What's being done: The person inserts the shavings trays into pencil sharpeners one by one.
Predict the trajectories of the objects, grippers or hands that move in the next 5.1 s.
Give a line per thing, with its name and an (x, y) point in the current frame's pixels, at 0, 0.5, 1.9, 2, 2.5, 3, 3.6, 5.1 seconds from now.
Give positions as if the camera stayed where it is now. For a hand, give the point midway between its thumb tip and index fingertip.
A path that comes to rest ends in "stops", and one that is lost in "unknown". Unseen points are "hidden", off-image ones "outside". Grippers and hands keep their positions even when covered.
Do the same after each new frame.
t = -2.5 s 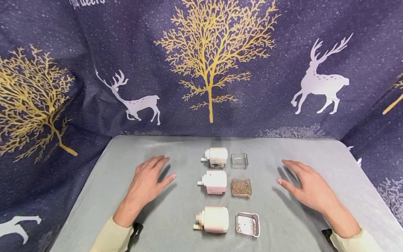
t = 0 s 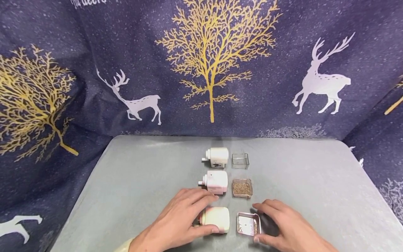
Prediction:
clear pink-rimmed shavings tray: (249, 225) (248, 225) (243, 224) (242, 224) (239, 224) (238, 224) stops
left hand: (217, 215) (219, 221) stops
right hand: (254, 224) (255, 230) (248, 229) (248, 229) (245, 228) (242, 229) (240, 230) (234, 228)

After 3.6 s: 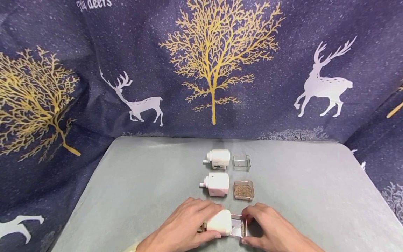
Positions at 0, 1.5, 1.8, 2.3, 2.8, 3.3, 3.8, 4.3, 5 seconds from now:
right hand: (241, 232) (236, 231) (234, 230) (232, 230) (231, 230) (229, 230) (226, 231) (223, 230) (226, 232)

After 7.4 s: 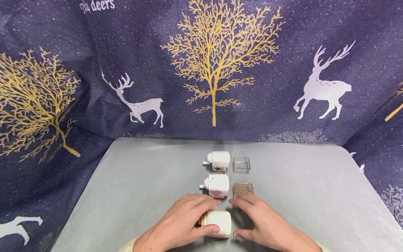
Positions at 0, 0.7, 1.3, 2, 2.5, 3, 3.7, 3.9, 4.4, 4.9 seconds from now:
left hand: (219, 218) (214, 201) (211, 188) (211, 183) stops
right hand: (231, 218) (243, 199) (247, 192) (249, 192) (249, 194) (249, 196) (246, 195) (246, 195) (243, 195) (241, 193)

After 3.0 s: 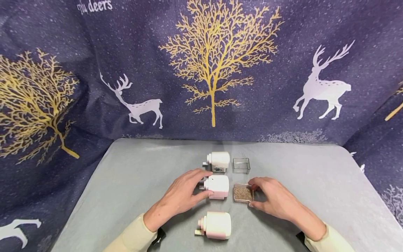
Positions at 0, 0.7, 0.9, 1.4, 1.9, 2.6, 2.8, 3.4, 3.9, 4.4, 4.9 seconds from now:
clear tray full of brown shavings: (243, 193) (241, 192) (240, 192) (237, 192) (236, 191) (234, 191) stops
right hand: (248, 196) (246, 196) (245, 196) (243, 196) (241, 194) (237, 194) (236, 194) (233, 195) (231, 195) stops

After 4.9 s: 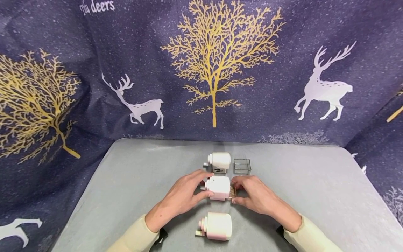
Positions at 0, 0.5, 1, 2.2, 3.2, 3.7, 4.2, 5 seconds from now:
left hand: (213, 184) (212, 185) (213, 185) (213, 185) (212, 185) (212, 184) (212, 182) (206, 173)
right hand: (231, 196) (229, 197) (227, 197) (224, 196) (224, 195) (226, 196) (230, 188) (243, 174)

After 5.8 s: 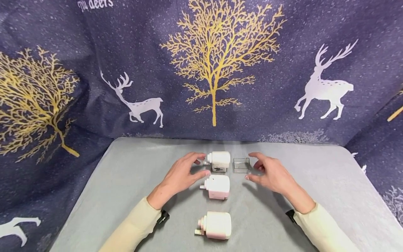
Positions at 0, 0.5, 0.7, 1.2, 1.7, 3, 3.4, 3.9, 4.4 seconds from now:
left hand: (206, 164) (211, 158) (211, 157) stops
right hand: (246, 167) (246, 165) (246, 165) (247, 166) (247, 166) (243, 166) (240, 166) (239, 166) (237, 167)

